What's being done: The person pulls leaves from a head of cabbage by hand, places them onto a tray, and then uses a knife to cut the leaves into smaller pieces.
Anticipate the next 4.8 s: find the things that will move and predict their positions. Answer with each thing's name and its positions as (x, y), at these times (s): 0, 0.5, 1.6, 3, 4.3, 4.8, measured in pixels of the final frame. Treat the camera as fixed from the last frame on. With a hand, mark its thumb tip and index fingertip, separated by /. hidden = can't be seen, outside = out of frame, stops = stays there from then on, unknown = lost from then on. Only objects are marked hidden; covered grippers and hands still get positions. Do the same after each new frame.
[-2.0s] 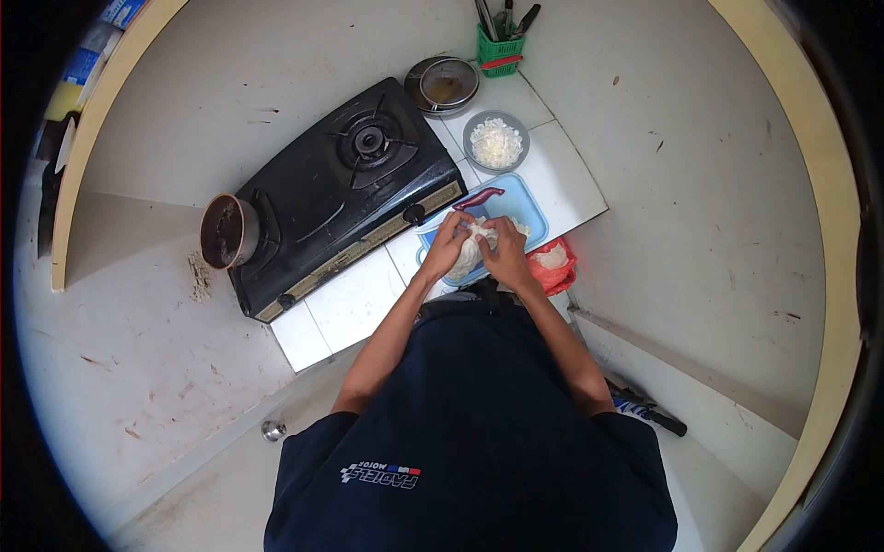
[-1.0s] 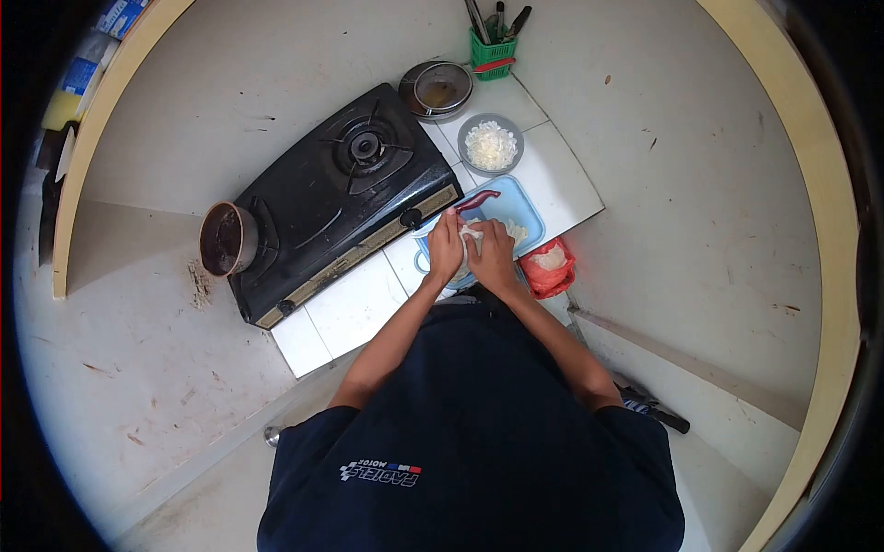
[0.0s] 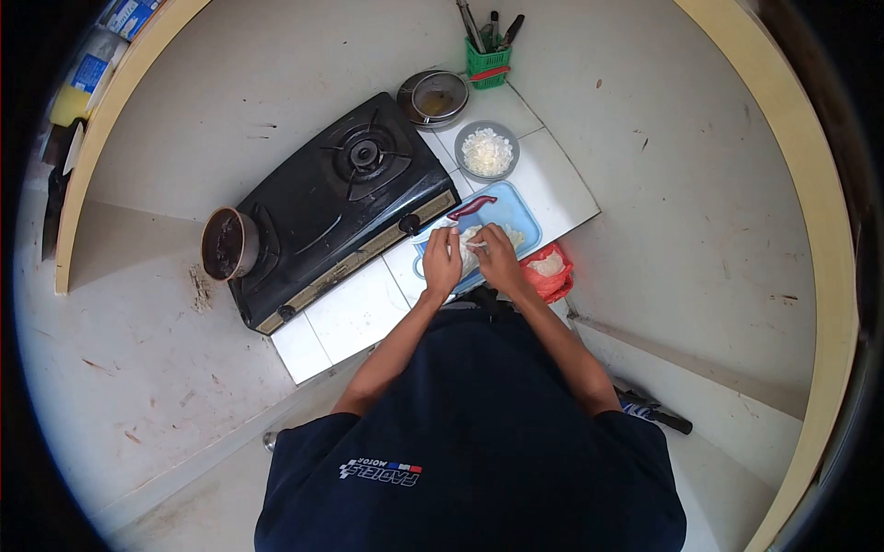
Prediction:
white cabbage head: (466, 253) (465, 250) (457, 252) (456, 249) (449, 246) (438, 243)
left hand: (454, 231)/(455, 234) (454, 227)/(452, 230) (446, 229)/(445, 233) (447, 224)/(444, 227) (443, 226)/(435, 227) (425, 218)/(418, 224)
right hand: (472, 246)/(476, 239) (473, 250)/(478, 233) (467, 249)/(468, 239) (472, 248)/(473, 237) (474, 256)/(463, 243) (492, 232)/(497, 231)

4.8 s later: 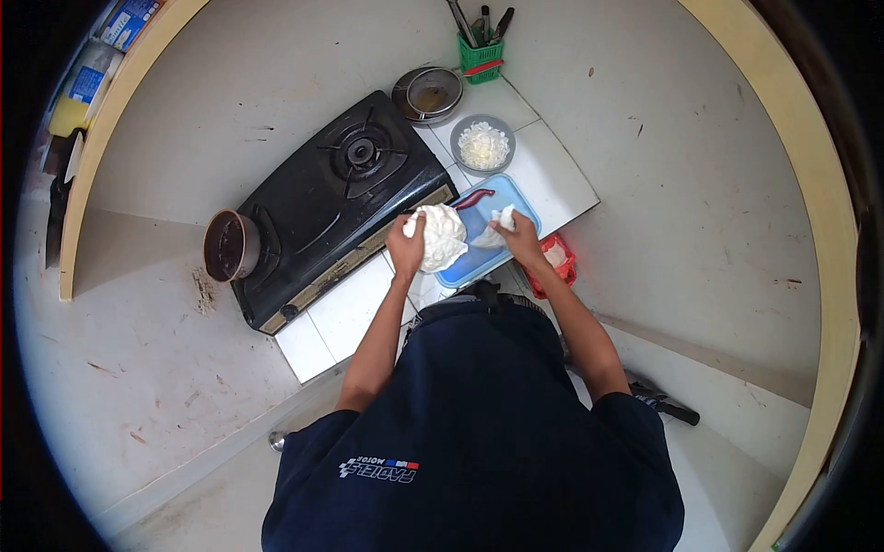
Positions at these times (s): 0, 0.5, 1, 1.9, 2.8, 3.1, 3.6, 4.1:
left hand: (423, 213)/(416, 219) (394, 228)/(408, 225) (396, 220)/(413, 216) (430, 220)/(430, 217) (436, 218)/(438, 225) (441, 219)/(434, 223) (427, 215)/(422, 217) (400, 211)/(413, 217)
right hand: (491, 225)/(496, 223) (498, 218)/(508, 212) (493, 213)/(502, 196) (455, 241)/(467, 226) (456, 241)/(460, 233) (454, 239)/(462, 236) (448, 238)/(460, 239) (483, 226)/(486, 233)

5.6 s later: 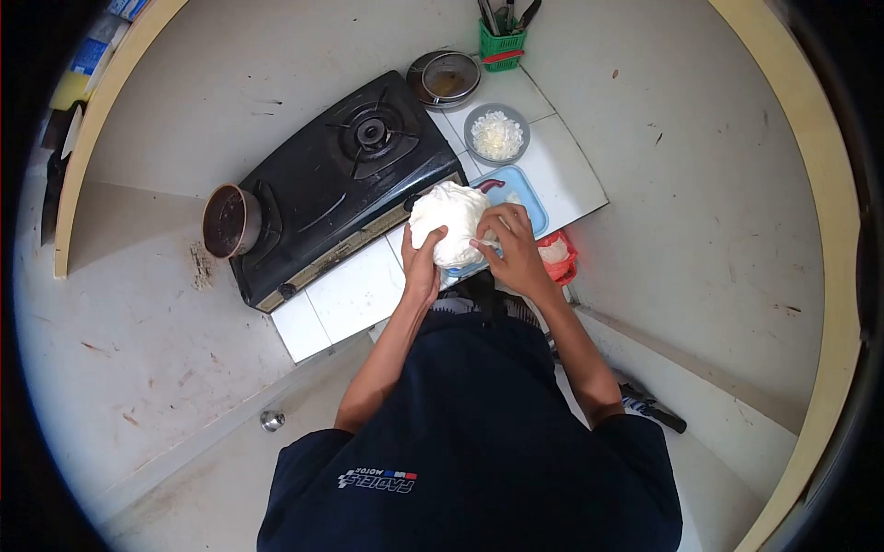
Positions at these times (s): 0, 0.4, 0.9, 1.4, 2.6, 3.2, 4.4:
white cabbage head: (447, 224) (444, 215) (442, 187) (448, 177) (436, 158) (434, 166) (433, 169)
left hand: (445, 229)/(432, 209) (443, 219)/(428, 203) (446, 191)/(430, 179) (443, 172)/(442, 161) (404, 164)/(423, 151) (391, 166)/(421, 150) (394, 162)/(422, 149)
right hand: (478, 243)/(484, 231) (459, 239)/(466, 223) (458, 210)/(462, 200) (469, 200)/(474, 193) (490, 183)/(500, 161) (462, 221)/(476, 201) (484, 227)/(486, 214)

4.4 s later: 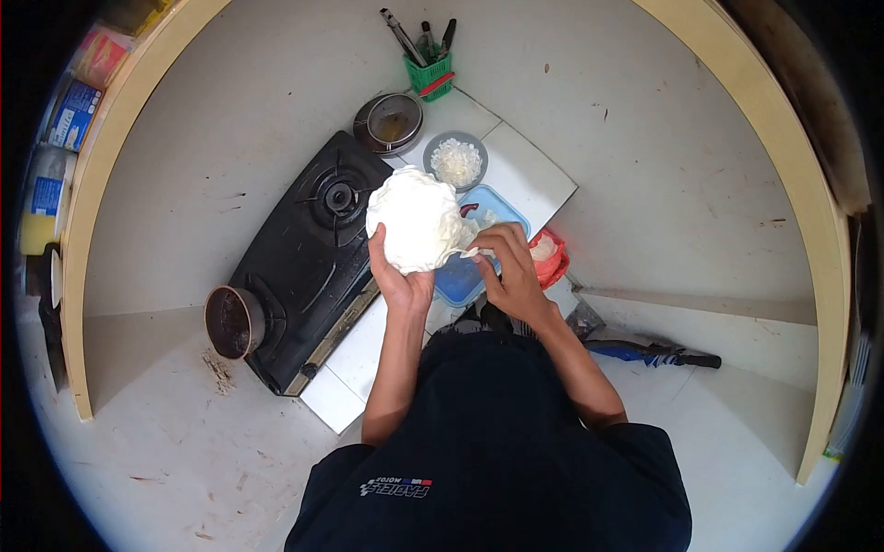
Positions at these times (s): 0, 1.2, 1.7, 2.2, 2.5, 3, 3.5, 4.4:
white cabbage head: (414, 219) (408, 222) (419, 225) (414, 223) (402, 231) (388, 242) (401, 257) (404, 264)
crumpled cabbage leaf: (468, 241) (467, 258) (470, 276) (474, 268) (467, 283) (462, 286) (469, 290) (470, 286)
left hand: (377, 225)/(397, 203) (364, 234)/(390, 204) (376, 236)/(407, 203) (370, 236)/(401, 202) (358, 243)/(394, 205) (336, 248)/(387, 200) (340, 234)/(389, 212) (339, 236)/(389, 219)
right hand: (479, 258)/(477, 246) (447, 276)/(459, 242) (449, 283)/(467, 266) (450, 276)/(474, 247) (446, 286)/(453, 260) (438, 290)/(448, 271) (454, 288)/(447, 263) (453, 281)/(450, 269)

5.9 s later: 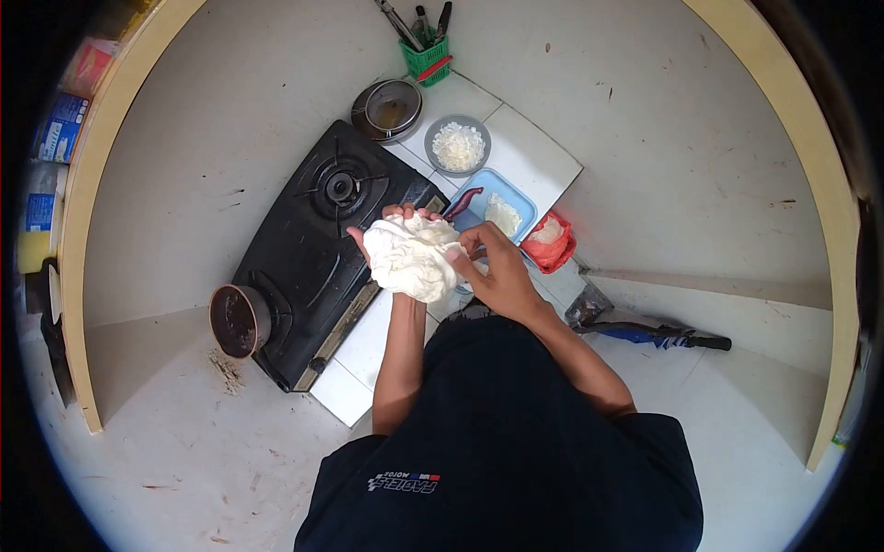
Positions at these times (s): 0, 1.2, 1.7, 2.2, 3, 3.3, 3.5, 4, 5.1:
white cabbage head: (412, 257) (412, 232) (412, 233) (414, 238) (396, 220) (405, 201) (411, 199) (417, 212) (416, 218)
crumpled cabbage leaf: (475, 264) (478, 234) (482, 235) (492, 219) (508, 208) stops
left hand: (344, 230)/(395, 219) (355, 218)/(396, 201) (378, 226)/(402, 211) (378, 237)/(397, 222) (354, 236)/(390, 203) (371, 221)/(389, 195) (380, 208)/(391, 188) (405, 213)/(399, 203) (426, 225)/(406, 209)
right hand: (458, 248)/(463, 241) (461, 225)/(466, 214) (475, 228)/(473, 222) (485, 215)/(479, 213) (434, 245)/(414, 204) (441, 230)/(433, 189) (448, 225)/(445, 188) (452, 241)/(456, 213) (441, 239)/(441, 222)

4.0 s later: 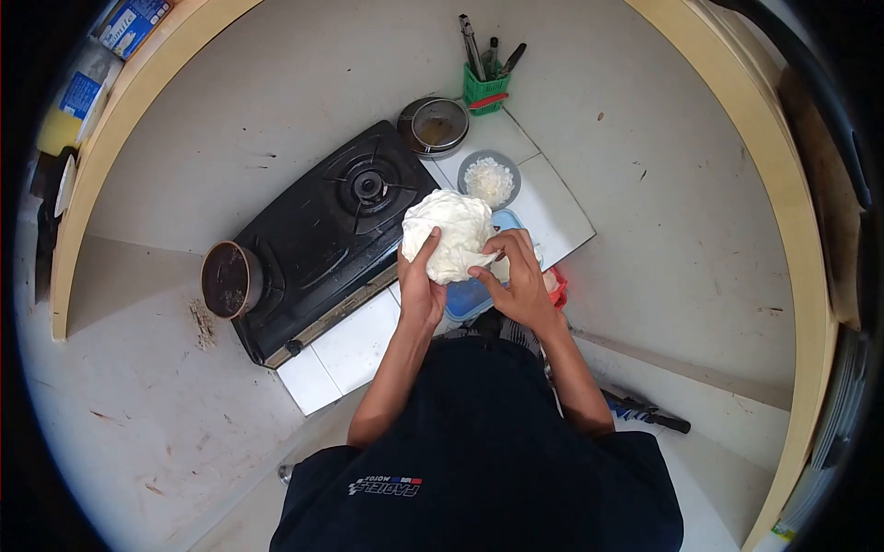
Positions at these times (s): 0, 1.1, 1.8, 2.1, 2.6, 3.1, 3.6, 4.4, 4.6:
white cabbage head: (447, 235) (443, 239) (440, 235) (441, 229) (433, 213) (438, 220) (441, 213) (430, 226) (425, 228)
curled cabbage leaf strip: (485, 258) (471, 257) (471, 265) (470, 268) (481, 262) (492, 256) (487, 267) stops
left hand: (436, 232)/(430, 220) (450, 248)/(434, 227) (440, 237)/(434, 222) (428, 229)/(436, 220) (418, 227)/(424, 211) (414, 236)/(427, 217) (411, 240)/(438, 213) (386, 220)/(428, 200) (381, 225)/(425, 201)
right hand: (473, 270)/(484, 247) (462, 266)/(466, 250) (461, 273)/(462, 256) (465, 277)/(462, 265) (442, 252)/(476, 212) (462, 253)/(479, 219) (461, 261)/(482, 223) (460, 255)/(471, 236) (460, 255)/(468, 241)

